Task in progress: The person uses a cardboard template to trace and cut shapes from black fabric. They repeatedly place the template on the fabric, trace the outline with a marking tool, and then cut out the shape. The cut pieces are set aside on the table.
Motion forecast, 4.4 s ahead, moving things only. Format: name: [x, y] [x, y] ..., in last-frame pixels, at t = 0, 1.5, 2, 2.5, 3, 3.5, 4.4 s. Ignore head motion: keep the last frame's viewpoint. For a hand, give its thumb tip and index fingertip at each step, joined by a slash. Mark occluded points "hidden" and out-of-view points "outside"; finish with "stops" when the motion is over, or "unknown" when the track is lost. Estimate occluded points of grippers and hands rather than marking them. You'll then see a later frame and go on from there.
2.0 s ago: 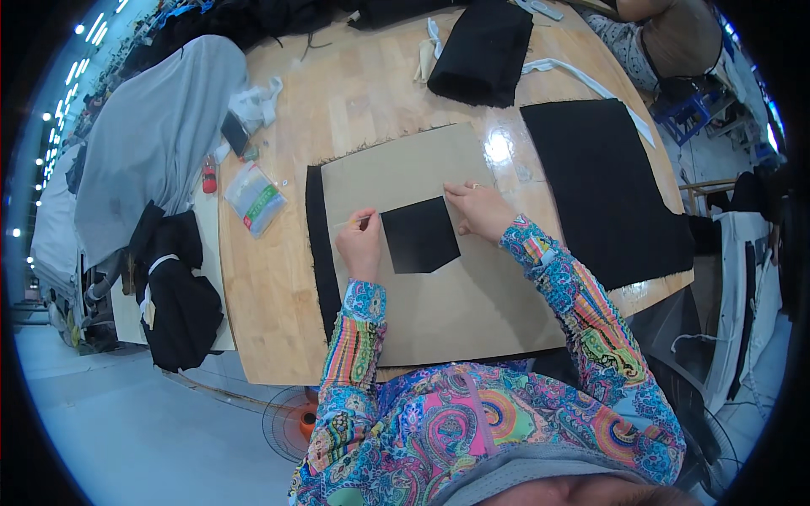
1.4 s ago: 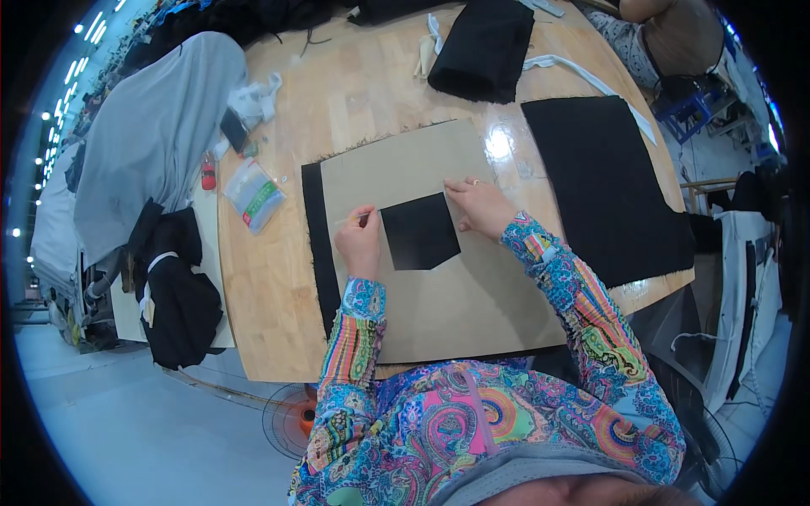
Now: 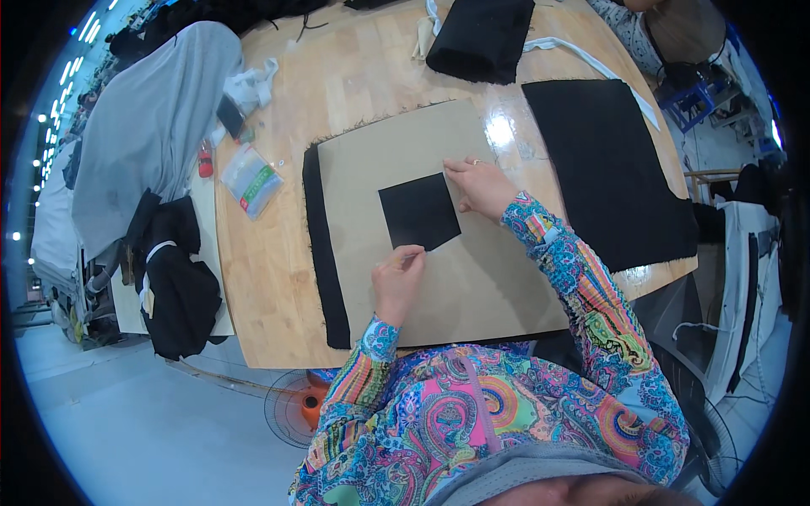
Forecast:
thin marking pen: [413, 258] [443, 244] [444, 245] [418, 258] [416, 254] [427, 183] [452, 242]
left hand: [418, 253]/[417, 251] [451, 239]/[449, 234] [453, 240]/[450, 235] [424, 255]/[422, 250] [422, 246]/[422, 242] [432, 176]/[430, 173] [456, 239]/[457, 233]
right hand: [467, 206]/[452, 174] [472, 232]/[450, 172] stops

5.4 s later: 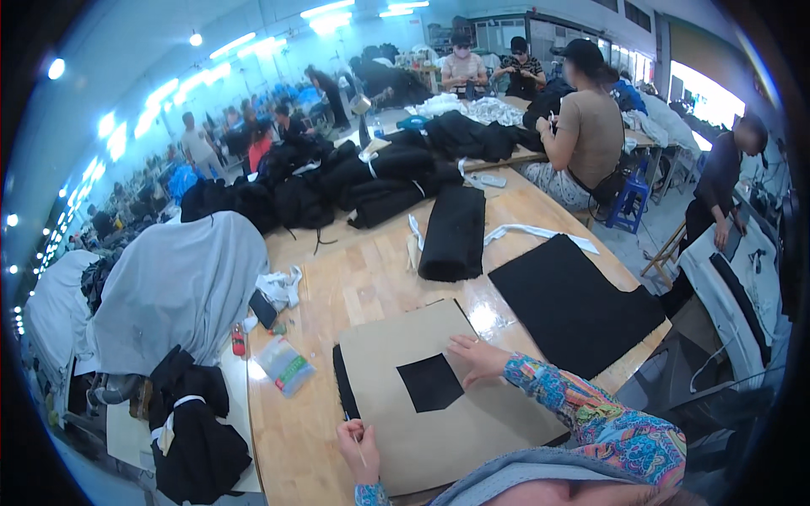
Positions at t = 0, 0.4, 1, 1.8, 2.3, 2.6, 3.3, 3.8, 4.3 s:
cardboard template with pocket cutout: [437, 398] [299, 378] [273, 407] stops
thin marking pen: [356, 439] [265, 471] [371, 470] [391, 457] [355, 432] [355, 392] [503, 240] [552, 347] [563, 383]
black fabric panel: [433, 386] [433, 386] [433, 386] [426, 399] [453, 382] [554, 352] [565, 205] [569, 302] [566, 314]
left hand: [371, 429]/[358, 428] [270, 457]/[265, 461] [385, 482]/[379, 475] [415, 470]/[405, 468] [375, 445]/[373, 444] [399, 399]/[377, 406] [520, 238]/[515, 241] [553, 361]/[554, 360] [563, 388]/[564, 388]
right hand: [467, 384]/[451, 345] [485, 366]/[491, 341] [486, 463]/[476, 442] [483, 472]/[472, 447] [553, 376]/[544, 360] [671, 281]/[672, 265] [653, 168]/[645, 161] [650, 287]/[644, 280] [654, 312]/[650, 305]

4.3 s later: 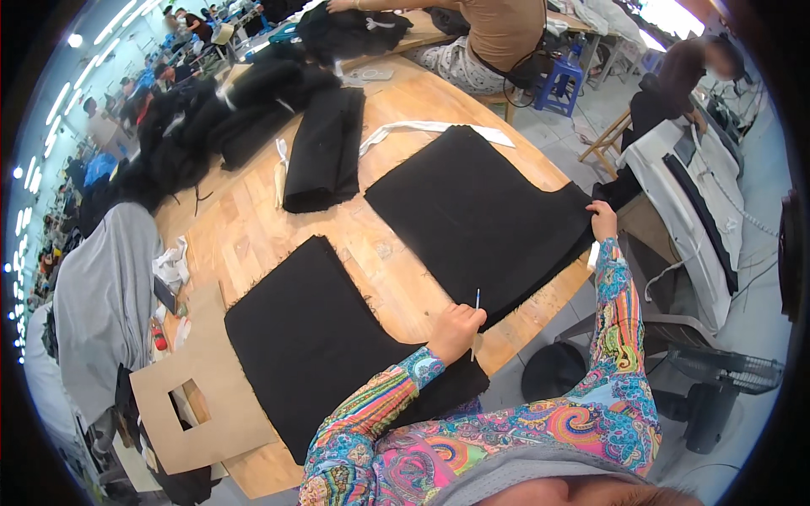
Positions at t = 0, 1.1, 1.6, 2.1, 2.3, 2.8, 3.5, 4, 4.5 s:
cardboard template with pocket cutout: [202, 392] [202, 392] [202, 392] [202, 392] [202, 392] [213, 388] [158, 414] [280, 340] [347, 349]
thin marking pen: [476, 316] [437, 378] [447, 369] [404, 371] [271, 449] [244, 467] [198, 494] [235, 427] [268, 373]
black fabric panel: [327, 348] [314, 359] [321, 353] [328, 349] stops
left hand: [478, 322]/[478, 323] [441, 396]/[442, 392] [455, 393]/[454, 387] [421, 396]/[412, 390] [263, 432]/[261, 440] [229, 450]/[231, 457] [166, 478]/[178, 493] [200, 389]/[200, 397] [277, 367]/[268, 372]
right hand: [595, 215]/[589, 207] [327, 251]/[331, 245] [339, 240]/[344, 236] [342, 236]/[340, 229] [331, 288]/[325, 283] outside [308, 331]/[298, 325] [441, 270]/[429, 244] [490, 319]/[486, 298]

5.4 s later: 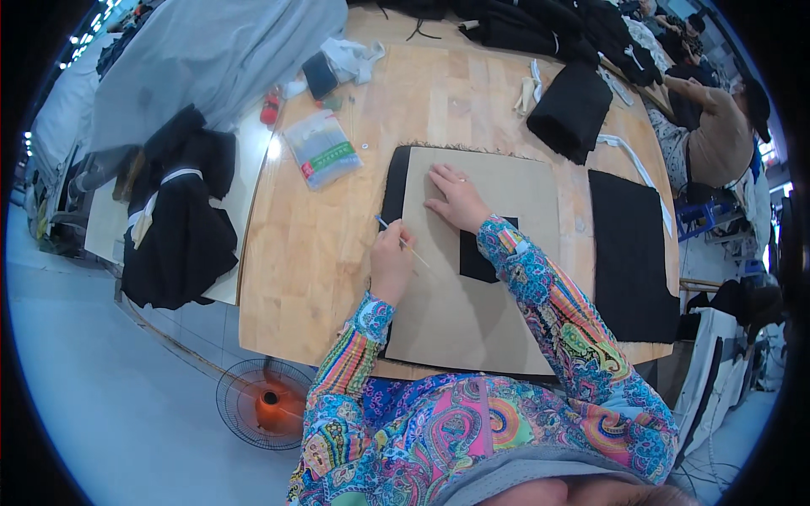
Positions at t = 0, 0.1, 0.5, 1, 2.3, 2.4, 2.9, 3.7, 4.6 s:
thin marking pen: [401, 242] [400, 241] [402, 240] [383, 280] [381, 345] [382, 344] [381, 346] [382, 348] [430, 268]
left hand: [413, 239]/[405, 226] [413, 239]/[405, 227] [414, 239]/[406, 227] [406, 289]/[398, 287] [398, 346]/[389, 347] [398, 346]/[389, 346] [397, 345]/[388, 346] [394, 345]/[386, 345] [440, 284]/[433, 266]
right hand: [429, 204]/[432, 173] [427, 205]/[430, 173] [428, 205]/[431, 174] [426, 209]/[430, 176] [435, 229]/[433, 172] [435, 229]/[434, 172] [435, 229]/[434, 171] [433, 228]/[432, 171] [449, 221]/[449, 176]

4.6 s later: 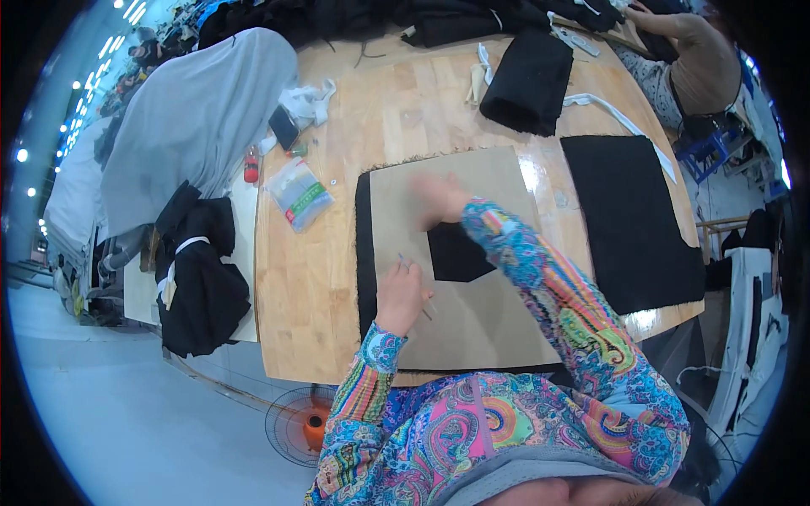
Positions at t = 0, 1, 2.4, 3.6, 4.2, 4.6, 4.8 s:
thin marking pen: [413, 281] [459, 217] [405, 231] stops
left hand: [427, 293]/[414, 278] [466, 214]/[463, 211] [412, 227]/[408, 227] stops
right hand: [422, 232]/[413, 189] [497, 253]/[485, 225] stops

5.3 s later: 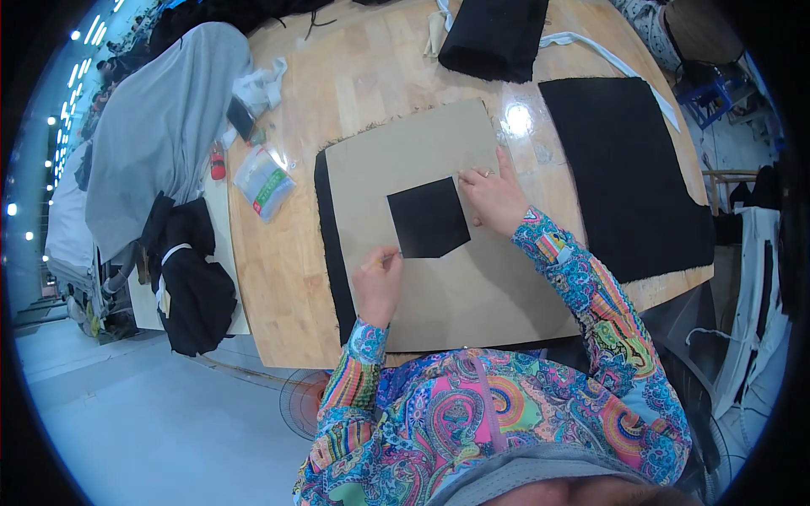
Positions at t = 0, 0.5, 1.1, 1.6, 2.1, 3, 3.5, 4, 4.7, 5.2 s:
thin marking pen: [390, 259] [418, 266] [423, 264] [392, 265] [455, 249] [427, 266] [433, 189] [437, 186] [454, 249] [339, 277]
left hand: [396, 256]/[394, 251] [420, 261]/[418, 258] [426, 262]/[425, 258] [399, 259]/[397, 254] [462, 247]/[462, 240] [431, 263]/[431, 257] [439, 187]/[437, 183] [444, 182]/[442, 177] [463, 246]/[463, 241] [349, 265]/[340, 264]
right hand: [483, 219]/[466, 185] [485, 219]/[467, 185] [484, 221]/[466, 184] [485, 220]/[467, 184] [482, 219]/[465, 183] [484, 219]/[466, 184] [478, 203]/[466, 185] [479, 220]/[463, 182] stops

